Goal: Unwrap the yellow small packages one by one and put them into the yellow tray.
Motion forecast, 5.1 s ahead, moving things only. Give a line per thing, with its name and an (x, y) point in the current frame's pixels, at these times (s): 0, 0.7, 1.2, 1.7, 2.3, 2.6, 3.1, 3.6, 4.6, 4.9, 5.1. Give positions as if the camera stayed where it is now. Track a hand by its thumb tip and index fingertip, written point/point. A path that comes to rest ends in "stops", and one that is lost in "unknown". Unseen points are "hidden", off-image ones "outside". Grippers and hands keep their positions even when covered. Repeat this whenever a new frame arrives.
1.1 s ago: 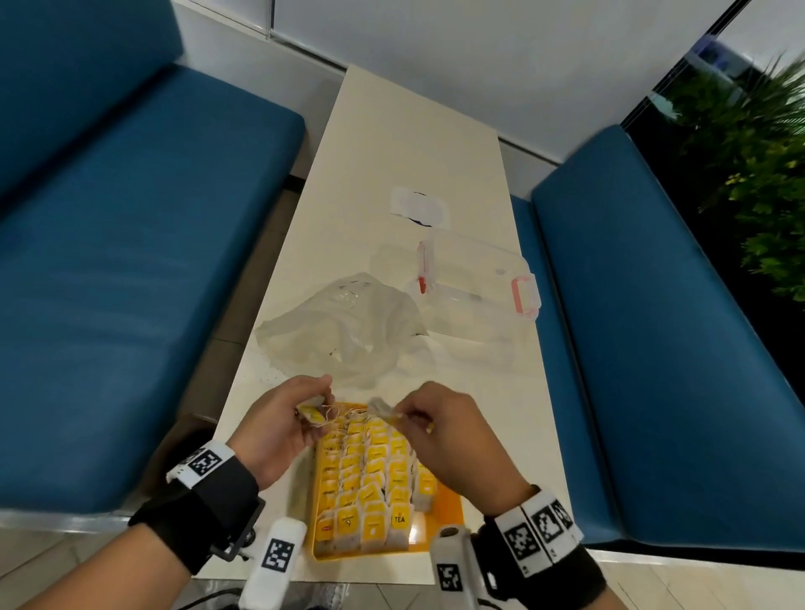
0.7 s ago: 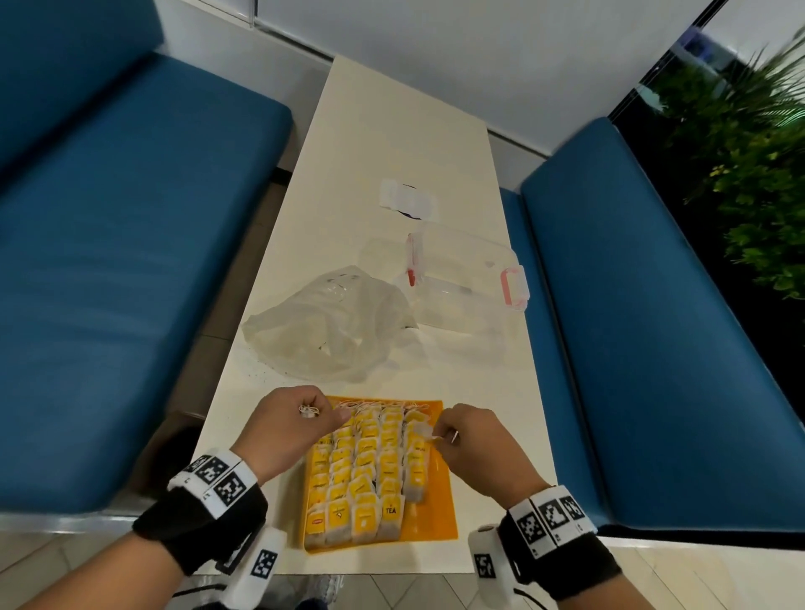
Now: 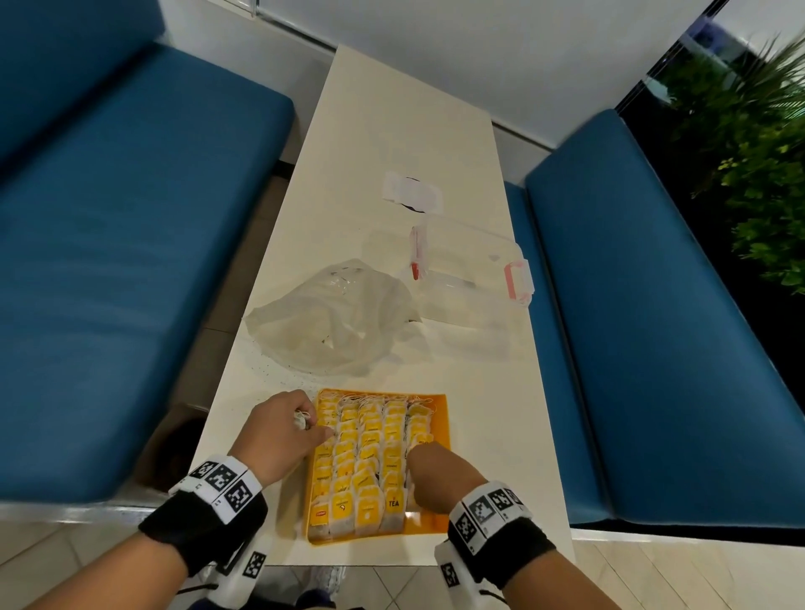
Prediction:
small tea bag with yellow tag: hidden hidden hidden (313, 394) (346, 403) (365, 390) (431, 456) hidden hidden hidden hidden
small tea bag with yellow tag: (302, 419) (302, 420) (292, 407) (295, 396) (299, 380) (309, 379) (295, 415) (298, 421) (291, 417) (299, 402) (319, 409)
left hand: (330, 430)/(313, 425) (331, 430)/(312, 427) (328, 410)/(314, 420) (316, 369)/(344, 379) (341, 403)/(332, 381) (352, 411)/(337, 386) (331, 432)/(307, 425) (320, 444)/(305, 432) (320, 447)/(305, 427) (311, 412)/(325, 390) (338, 415)/(347, 399)
right hand: (426, 479)/(416, 477) (407, 498)/(406, 492) (408, 467)/(407, 469) (307, 418)/(303, 401) (357, 397)/(356, 401) (378, 388)/(383, 382) (442, 441)/(432, 444) (434, 499)/(423, 507) (402, 500)/(400, 492) (375, 424)/(373, 419) (334, 409)/(325, 393)

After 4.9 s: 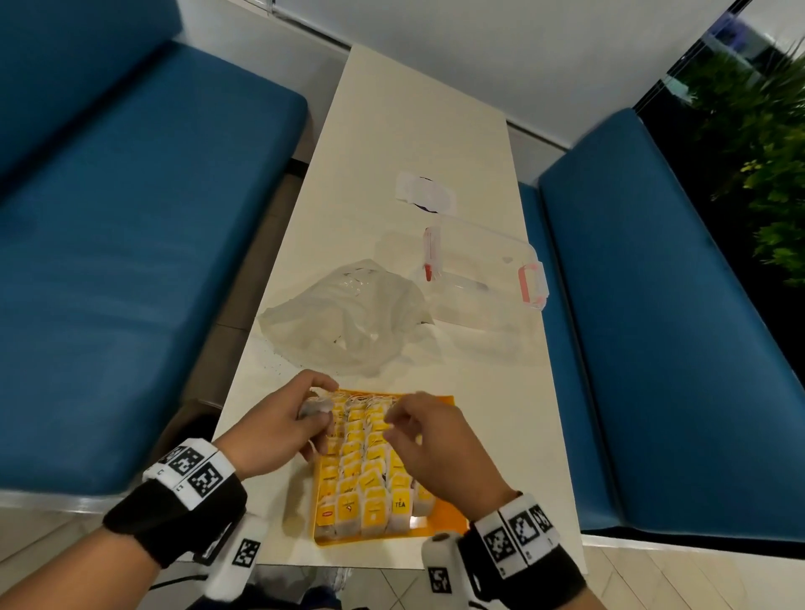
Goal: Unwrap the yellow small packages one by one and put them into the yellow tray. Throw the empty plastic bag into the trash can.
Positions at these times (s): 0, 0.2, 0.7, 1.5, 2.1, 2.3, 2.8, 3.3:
yellow tray of tea bags: (387, 467) (387, 467) (387, 467) (387, 467) (387, 467) (387, 467) (387, 467) (429, 452)
small tea bag with yellow tag: (314, 406) (337, 415) (347, 417) (391, 430) (412, 461) (420, 472) (440, 501) (440, 501)
left hand: (324, 413)/(338, 391) (351, 418)/(360, 401) (350, 417)/(356, 429) (403, 439)/(399, 438) (334, 437)/(325, 389) (334, 437)/(323, 390) (330, 455)/(323, 405) (374, 436)/(370, 394)
right hand: (387, 428)/(385, 423) (347, 411)/(339, 396) (379, 419)/(349, 399) (407, 433)/(398, 431) (430, 508)/(430, 512) (437, 493)/(436, 505) (454, 456)/(466, 440) (489, 459)/(494, 446)

